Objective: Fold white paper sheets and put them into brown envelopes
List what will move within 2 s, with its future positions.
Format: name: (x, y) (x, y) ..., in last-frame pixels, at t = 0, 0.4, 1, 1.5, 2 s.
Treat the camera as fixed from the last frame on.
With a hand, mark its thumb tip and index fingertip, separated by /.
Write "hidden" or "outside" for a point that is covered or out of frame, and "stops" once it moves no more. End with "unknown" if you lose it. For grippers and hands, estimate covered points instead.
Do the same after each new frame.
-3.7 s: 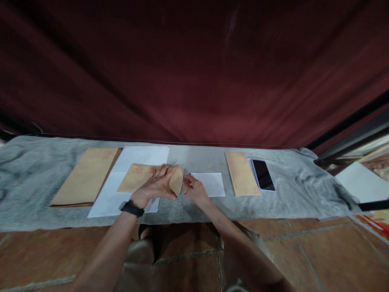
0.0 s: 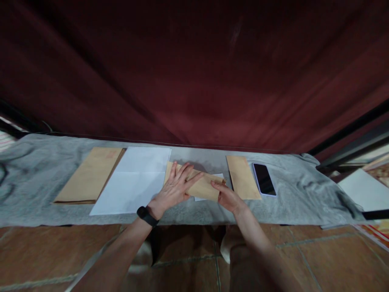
small brown envelope: (194, 182) (193, 181) (190, 176) (188, 175) (180, 175)
left hand: (188, 193)/(202, 174) (185, 189)/(198, 170) (183, 186)/(177, 162) (183, 184)/(171, 157) (176, 186)/(183, 163)
right hand: (210, 184)/(206, 180) (214, 185)/(210, 177) (247, 179)/(224, 176) (230, 179)/(215, 178) (211, 185)/(208, 178)

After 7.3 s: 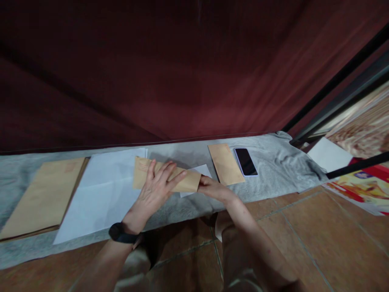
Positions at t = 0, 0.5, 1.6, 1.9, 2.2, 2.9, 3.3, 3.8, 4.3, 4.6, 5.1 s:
small brown envelope: (167, 177) (159, 176) (156, 178) (156, 179) (152, 177) (143, 183) (145, 184) (145, 184) (146, 183) stops
folded white paper: (198, 172) (198, 172) (173, 192) (169, 195) (163, 198) (178, 188) (187, 184) (188, 184) (189, 174) (186, 176) (190, 174)
left hand: (169, 186)/(187, 172) (161, 186)/(162, 163) (173, 179)/(182, 163) (171, 180)/(182, 163) (167, 180)/(177, 161) (156, 191)/(156, 162) (154, 195)/(158, 165) (155, 195)/(159, 165) (156, 195)/(160, 165) (158, 195)/(162, 165) (159, 187)/(161, 160)

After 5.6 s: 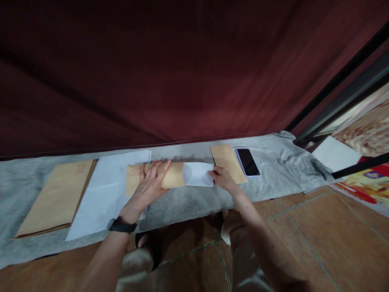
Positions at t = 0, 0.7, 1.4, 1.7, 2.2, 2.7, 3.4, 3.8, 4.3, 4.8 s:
small brown envelope: (155, 178) (167, 177) (178, 168) (178, 162) (177, 165) (175, 165) (176, 165) (178, 163) (188, 174) (187, 175)
left hand: (168, 186)/(169, 162) (177, 188)/(180, 164) (182, 178)/(171, 157) (172, 172)/(165, 168) (184, 180)/(183, 179) (185, 182)/(184, 181) (188, 185)/(185, 181) (185, 185)/(182, 179) (180, 197)/(181, 186) (180, 199)/(176, 190)
right hand: (210, 173)/(211, 178) (193, 176)/(192, 181) (199, 168)/(199, 175) (200, 167)/(199, 173) (195, 170)/(194, 176) (195, 169)/(194, 178) (194, 172)/(193, 180) (197, 172)/(195, 179) (199, 182)/(193, 182) (190, 204)/(189, 201)

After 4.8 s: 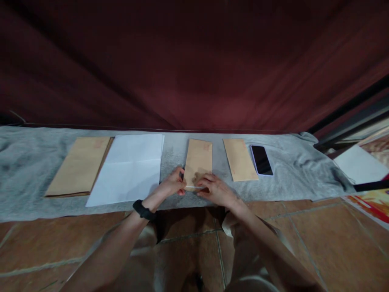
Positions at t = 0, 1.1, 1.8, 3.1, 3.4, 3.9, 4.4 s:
left hand: (189, 186)/(186, 176) (190, 184)/(192, 187) (187, 184)/(189, 184) (209, 153)/(213, 146) (208, 165)/(213, 157) (203, 189)/(212, 181) (203, 177)/(207, 175)
right hand: (198, 192)/(198, 189) (205, 185)/(203, 186) (183, 207)/(191, 184) (196, 202)/(201, 182) (204, 191)/(202, 183) (216, 172)/(212, 174) (206, 174)/(205, 163)

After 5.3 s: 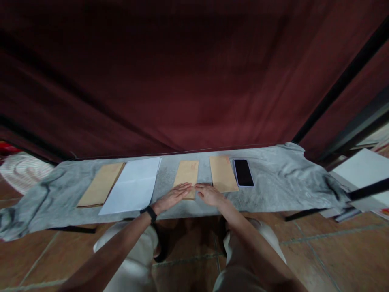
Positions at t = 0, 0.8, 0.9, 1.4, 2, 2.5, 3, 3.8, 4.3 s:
small brown envelope: (186, 178) (184, 179) (184, 179) (185, 180) (185, 179) (184, 179) (185, 178) (180, 167) (181, 179)
left hand: (187, 194)/(193, 188) (183, 198)/(187, 199) (182, 198)/(187, 199) (191, 169)/(195, 163) (187, 199)/(195, 192) (182, 204)/(191, 201) (183, 199)/(188, 197) (175, 185)/(172, 187) (178, 198)/(175, 196)
right hand: (199, 194)/(192, 189) (189, 193)/(186, 192) (185, 196)/(183, 192) (188, 196)/(185, 196) (198, 186)/(195, 187) (196, 186)/(196, 191) (192, 189)/(193, 189) (195, 176)/(192, 177) (188, 193)/(184, 189)

